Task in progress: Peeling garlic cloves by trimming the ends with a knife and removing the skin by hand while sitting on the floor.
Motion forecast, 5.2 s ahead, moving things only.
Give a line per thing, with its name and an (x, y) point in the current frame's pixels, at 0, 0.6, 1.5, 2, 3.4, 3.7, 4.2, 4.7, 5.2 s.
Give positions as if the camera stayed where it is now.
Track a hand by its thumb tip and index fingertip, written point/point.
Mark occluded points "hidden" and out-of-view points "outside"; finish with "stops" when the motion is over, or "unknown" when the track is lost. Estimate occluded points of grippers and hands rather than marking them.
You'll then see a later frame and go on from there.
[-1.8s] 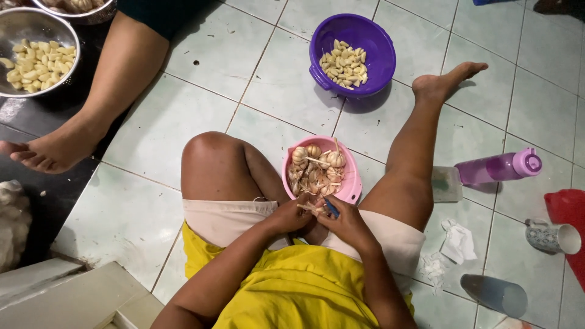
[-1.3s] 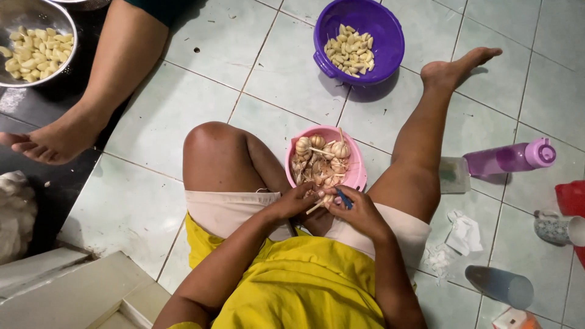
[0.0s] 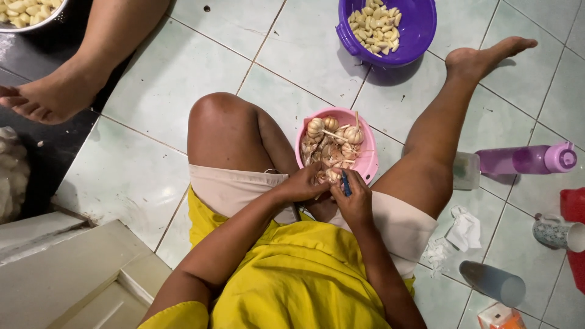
blue-handled knife: (346, 184) (351, 179) (346, 179) (348, 175) (344, 184) (352, 182) (378, 182) (349, 182) (362, 184)
partial garlic bulb with stem: (331, 175) (333, 174) (332, 177) (332, 174) (330, 178) (331, 172) (331, 160) stops
plump garlic clove: hidden hidden hidden hidden hidden (347, 169) (370, 162) (329, 181) (326, 178)
left hand: (332, 184)/(331, 173) (327, 185)/(326, 170) (328, 187)/(324, 175) (334, 182)/(326, 177) (323, 182)/(320, 182) (324, 176)/(327, 167) (327, 176)/(325, 159) (338, 190)/(339, 178) (330, 184)/(333, 188)
right hand: (337, 181)/(335, 169) (332, 185)/(339, 167) (332, 186)/(337, 173) (338, 179)/(341, 171) (335, 178)/(334, 172) (347, 170)/(342, 166) (379, 161)/(373, 161) (331, 179)/(334, 168) (347, 179)/(347, 162)

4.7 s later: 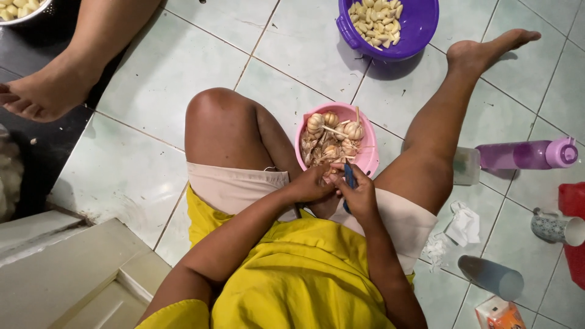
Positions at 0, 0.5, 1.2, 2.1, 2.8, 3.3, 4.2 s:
blue-handled knife: (349, 177) (363, 179) (339, 192) (340, 188) (350, 189) (337, 184) (357, 181)
left hand: (338, 186)/(339, 173) (330, 180)/(333, 183) (331, 179)/(325, 191) (332, 181)/(334, 187) (331, 187)/(330, 197) (332, 179)/(333, 167) (332, 180)/(336, 169)
right hand: (331, 175)/(335, 163) (348, 175)/(348, 157) (332, 189)/(329, 170) (332, 181)/(331, 170) (332, 188)/(333, 180) (328, 176)/(330, 172) (334, 175)/(339, 172)

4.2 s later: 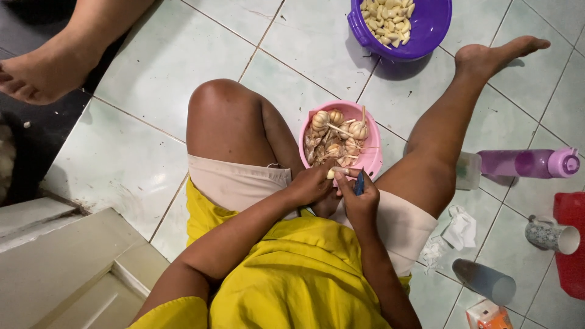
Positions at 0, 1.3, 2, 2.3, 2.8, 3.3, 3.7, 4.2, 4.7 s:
blue-handled knife: (360, 182) (365, 188) (363, 187) (353, 192) (356, 189) (359, 190) (356, 190) (359, 193) (359, 194)
plump garlic clove: (331, 174) (332, 183) (335, 185) (333, 185) (330, 189) (329, 189) (331, 191) (329, 194) (329, 197)
left hand: (335, 179)/(339, 169) (339, 189)/(333, 200) (340, 192)/(338, 199) (338, 195)/(342, 188) (333, 200)/(336, 198) (333, 200)/(335, 202) (334, 206)/(332, 211) (332, 213)/(328, 214) (332, 212)/(327, 217)
right hand: (338, 174)/(342, 172) (338, 184)/(347, 184) (335, 183)/(340, 183) (336, 185)/(341, 189) (336, 190)/(339, 190) (334, 192)/(333, 181) (339, 191)/(336, 184) (335, 197)/(332, 186) (334, 197)/(333, 189)

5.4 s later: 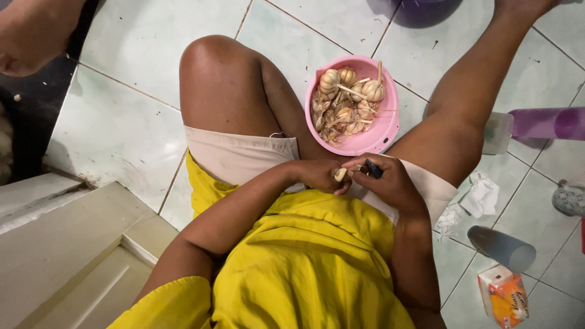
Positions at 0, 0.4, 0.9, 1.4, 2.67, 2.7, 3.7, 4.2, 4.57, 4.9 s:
blue-handled knife: (373, 169) (371, 166) (379, 164) (380, 176) (397, 135) (393, 136) (376, 161) (394, 118) (456, 37) (298, 243)
plump garlic clove: (341, 175) (339, 177) (343, 169) (343, 173) (344, 170) (345, 170) (348, 147) (373, 123) outside hidden
left hand: (342, 190)/(334, 196) (338, 195)/(342, 195) (349, 184)/(348, 193) (351, 187)/(339, 189) (345, 184)/(342, 186) (345, 184)/(342, 186) (344, 153)/(350, 139) (342, 157)/(347, 153) (338, 158)/(344, 151) (337, 163)/(342, 157)
right hand: (349, 175)/(343, 166) (345, 175)/(340, 167) (355, 170)/(353, 163) (357, 175)/(357, 169) (375, 132)/(382, 130) (373, 134)/(378, 128) (347, 157)/(353, 148) (372, 122)/(378, 113) (433, 20)/outside (315, 176)/(282, 147)

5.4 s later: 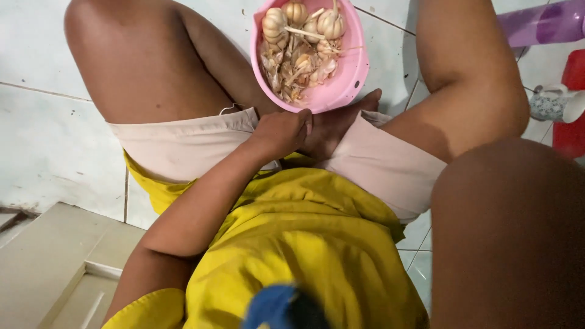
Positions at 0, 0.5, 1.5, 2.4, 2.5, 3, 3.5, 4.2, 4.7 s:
blue-handled knife: (279, 309) (332, 47) (342, 101) (342, 95) (341, 94) (369, 88) (376, 83) (348, 95) (349, 92)
partial garlic bulb with stem: (304, 63) (304, 63) (308, 107) (305, 101) (305, 100) (298, 80) (304, 75) hidden hidden
left hand: (304, 128)/(309, 117) (301, 130)/(307, 120) (308, 121)/(310, 108) (304, 115)/(314, 87) (302, 114)/(314, 89) (309, 88)/(310, 79) (311, 88)/(310, 47) (310, 102)/(315, 104) (319, 105)/(317, 105)
right hand: (317, 91)/(308, 76) (331, 51)/(327, 49) (320, 114)/(319, 99) (314, 103)/(312, 97) (315, 100)/(310, 94) (346, 71)/(337, 59) (353, 62)/(352, 51) (323, 100)/(317, 82) (320, 85)/(316, 80)

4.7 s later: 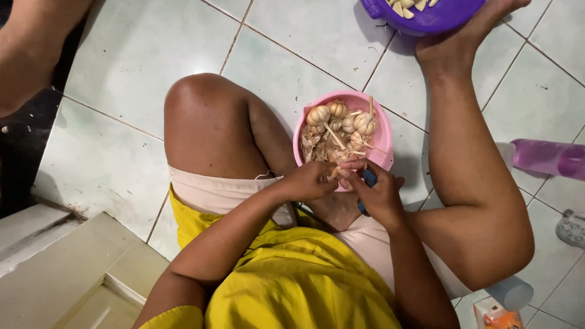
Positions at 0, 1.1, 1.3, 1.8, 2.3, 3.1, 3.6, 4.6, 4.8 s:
blue-handled knife: (367, 182) (345, 185) (349, 192) (347, 193) (346, 191) (352, 197) (356, 192) (366, 189) (358, 192)
left hand: (341, 183)/(340, 182) (336, 177)/(334, 187) (336, 176)/(335, 187) (338, 179)/(331, 190) (338, 178)/(333, 189) (344, 180)/(339, 187) (341, 180)/(338, 192) (338, 186)/(341, 170) (342, 186)/(341, 164)
right hand: (344, 170)/(341, 165) (344, 191)/(339, 166) (333, 188)/(335, 167) (332, 190)/(335, 171) (333, 185)/(334, 173) (340, 194)/(341, 178) (344, 189)/(343, 177) (346, 178)/(346, 179) (337, 176)/(342, 178)

